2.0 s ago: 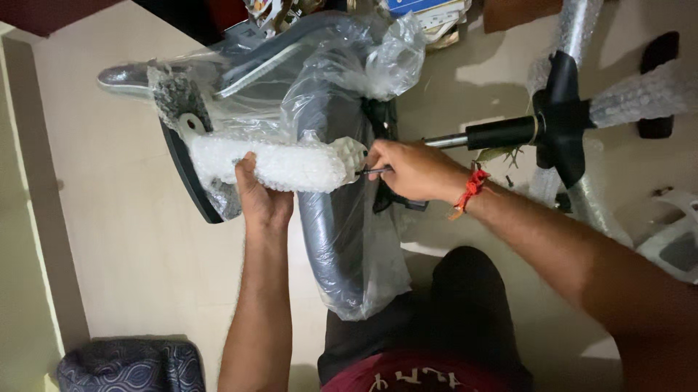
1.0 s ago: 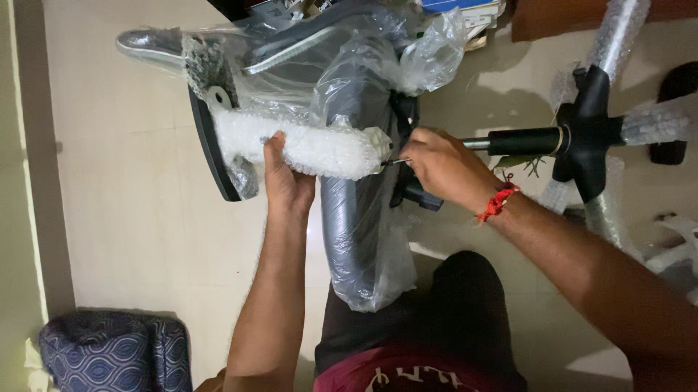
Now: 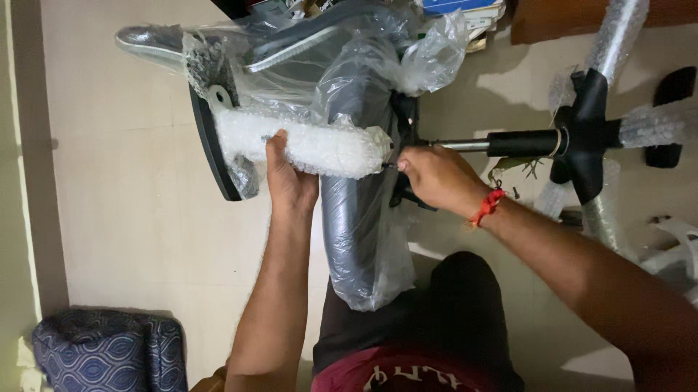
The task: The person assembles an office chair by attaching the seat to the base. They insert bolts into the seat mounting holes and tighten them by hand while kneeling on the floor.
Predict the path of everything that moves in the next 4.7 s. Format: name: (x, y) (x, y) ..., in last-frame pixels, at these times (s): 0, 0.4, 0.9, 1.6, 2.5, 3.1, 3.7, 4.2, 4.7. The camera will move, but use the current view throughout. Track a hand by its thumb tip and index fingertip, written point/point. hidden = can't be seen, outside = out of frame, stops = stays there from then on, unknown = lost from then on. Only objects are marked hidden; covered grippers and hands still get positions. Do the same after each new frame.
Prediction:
left hand: (279, 134)/(291, 123) (278, 133)/(291, 122) (280, 134)/(293, 122) (295, 172)/(251, 161) (377, 175)/(381, 146) stops
right hand: (402, 168)/(405, 167) (405, 167)/(406, 164) (399, 170)/(399, 162) (400, 170)/(405, 168) (413, 167)/(412, 168) (402, 164)/(408, 163) (409, 165)/(409, 165) stops

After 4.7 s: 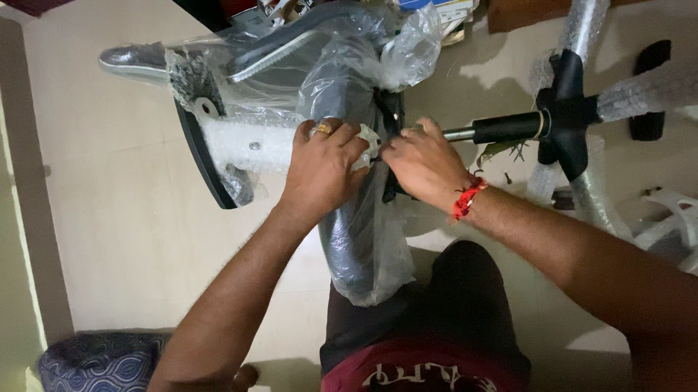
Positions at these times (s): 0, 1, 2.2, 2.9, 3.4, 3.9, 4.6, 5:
bubble-wrapped white armrest with black pad: (269, 146) (269, 144) (274, 144) (280, 139) stops
black Allen key: (381, 158) (379, 158) (376, 160) (378, 157) (376, 158) (379, 159) (396, 163) (405, 165)
left hand: (363, 172)/(364, 146) (363, 172)/(364, 143) (366, 172)/(366, 143) (366, 172)/(369, 141) (363, 173)/(370, 141) (365, 170)/(365, 143) (382, 157)/(381, 138) (381, 154)/(377, 149)
right hand: (397, 160)/(395, 160) (392, 161)/(393, 162) (390, 162)/(395, 161) (394, 160)/(388, 156) (380, 160)/(382, 156) (396, 162)/(390, 160) (395, 162)/(384, 143) (415, 155)/(412, 148)

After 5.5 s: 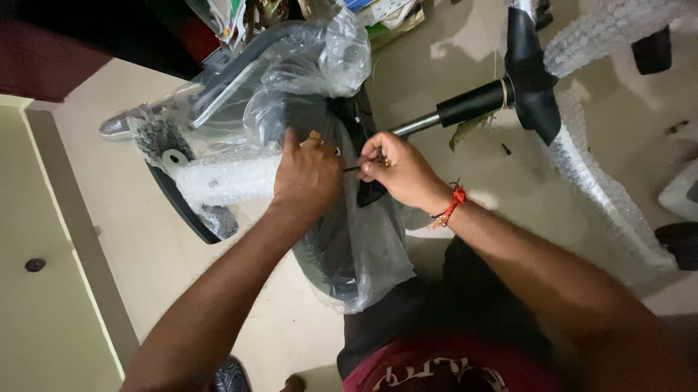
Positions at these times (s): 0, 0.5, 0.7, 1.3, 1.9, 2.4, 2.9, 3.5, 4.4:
black Allen key: (362, 166) (356, 170) (363, 164) (352, 171) (394, 170) (368, 186) (361, 155) (345, 166) (345, 166)
right hand: (365, 167)/(364, 157) (372, 167)/(368, 161) (371, 160)/(370, 157) (368, 164)/(362, 174) (410, 137)/(401, 144) (386, 142)/(375, 151) (365, 159)/(361, 159) (348, 175)/(349, 169) (345, 169)/(345, 171)

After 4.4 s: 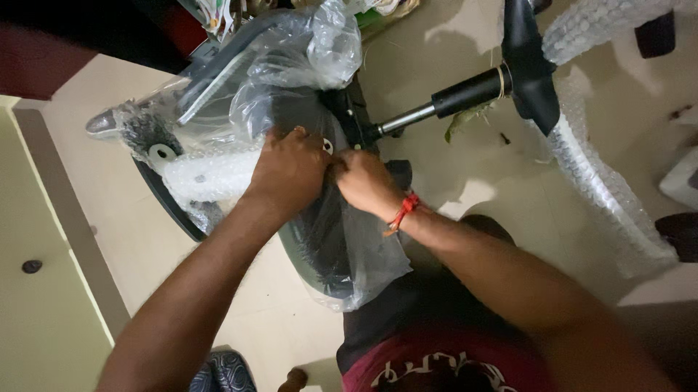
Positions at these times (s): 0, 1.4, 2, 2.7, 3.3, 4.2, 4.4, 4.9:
bubble-wrapped white armrest with black pad: (217, 176) (216, 184) (212, 184) (213, 188) stops
black Allen key: (335, 162) (338, 167) (337, 162) (348, 175) (339, 166) (336, 165) (336, 166) (350, 179)
left hand: (319, 168)/(320, 165) (320, 172)/(315, 163) (302, 184)/(313, 155) (306, 189)/(297, 158) stops
right hand: (335, 165)/(336, 167) (345, 166)/(340, 166) (340, 166)/(333, 153) (338, 164)/(336, 161) (341, 165)/(336, 165) (344, 164)/(342, 152) (338, 168)/(347, 165) (343, 164)/(345, 169)

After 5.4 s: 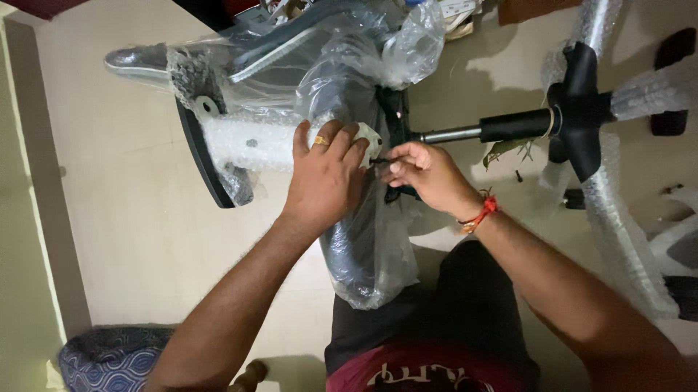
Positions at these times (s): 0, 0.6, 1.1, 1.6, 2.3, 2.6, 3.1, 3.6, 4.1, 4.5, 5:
black Allen key: (389, 160) (391, 160) (392, 156) (404, 170) (403, 168) (404, 166) (394, 160) (395, 157) (402, 160) (406, 174) (408, 173)
left hand: (361, 172)/(364, 141) (359, 172)/(363, 140) (360, 170)/(364, 139) (361, 173)/(363, 140) (255, 154)/(254, 116) (256, 159)/(260, 126) (255, 162)/(261, 124) (254, 161)/(260, 125) (253, 162)/(261, 125) (256, 162)/(261, 130) (258, 164)/(261, 130)
right hand: (393, 163)/(387, 157) (393, 157)/(396, 142) (400, 160)/(401, 171) (407, 163)/(396, 156) (409, 173)/(395, 152) (409, 169)/(396, 151) (404, 167)/(395, 158) (400, 141)/(405, 118) (402, 158)/(398, 165) (400, 161)/(393, 157) (411, 172)/(398, 158)

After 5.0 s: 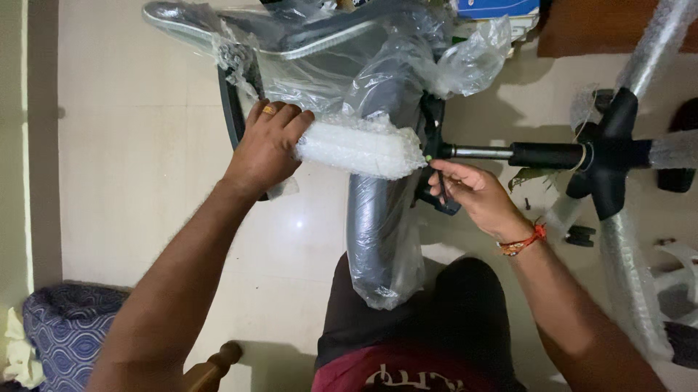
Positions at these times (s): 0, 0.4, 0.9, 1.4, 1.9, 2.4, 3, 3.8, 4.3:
black Allen key: (442, 182) (447, 149) (440, 146) (444, 151) (440, 189) (436, 186) (446, 150) (452, 143) (447, 189)
right hand: (447, 182)/(433, 166) (440, 158)/(435, 167) (435, 156)/(432, 147) (437, 176)/(435, 146) (434, 170)/(426, 178) (445, 185)/(433, 171) (445, 152)/(438, 163) (449, 173)/(447, 154) (450, 175)/(444, 184)

